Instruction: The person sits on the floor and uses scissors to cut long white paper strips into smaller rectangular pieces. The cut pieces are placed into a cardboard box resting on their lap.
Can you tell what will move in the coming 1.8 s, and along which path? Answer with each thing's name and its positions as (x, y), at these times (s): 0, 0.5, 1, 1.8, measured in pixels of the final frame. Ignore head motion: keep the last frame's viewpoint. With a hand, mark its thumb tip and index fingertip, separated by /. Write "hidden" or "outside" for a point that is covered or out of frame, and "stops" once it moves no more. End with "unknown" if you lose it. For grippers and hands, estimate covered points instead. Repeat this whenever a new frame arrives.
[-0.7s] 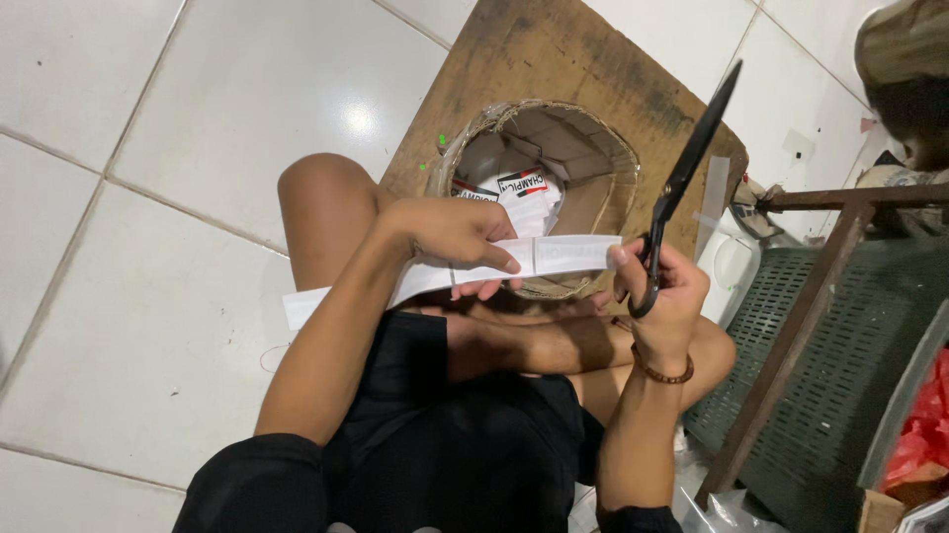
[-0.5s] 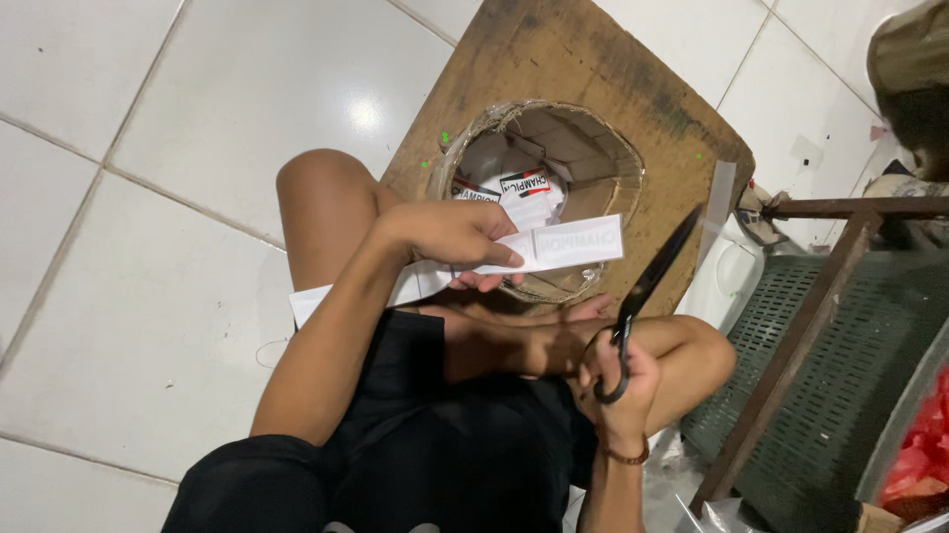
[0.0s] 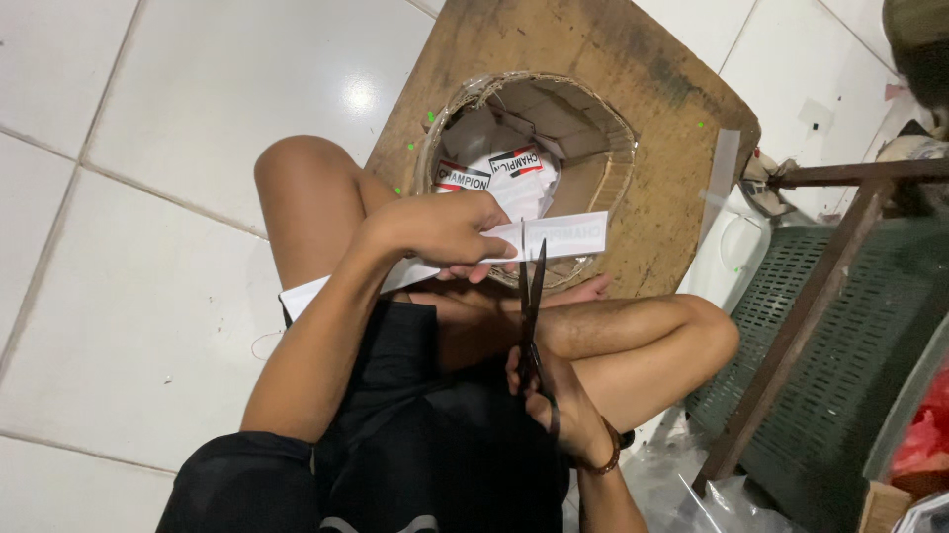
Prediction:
black scissors: (531, 321) (526, 302) stops
right hand: (532, 403)/(511, 384) (532, 379)/(518, 371) (518, 365)/(527, 379) (513, 356)/(525, 374)

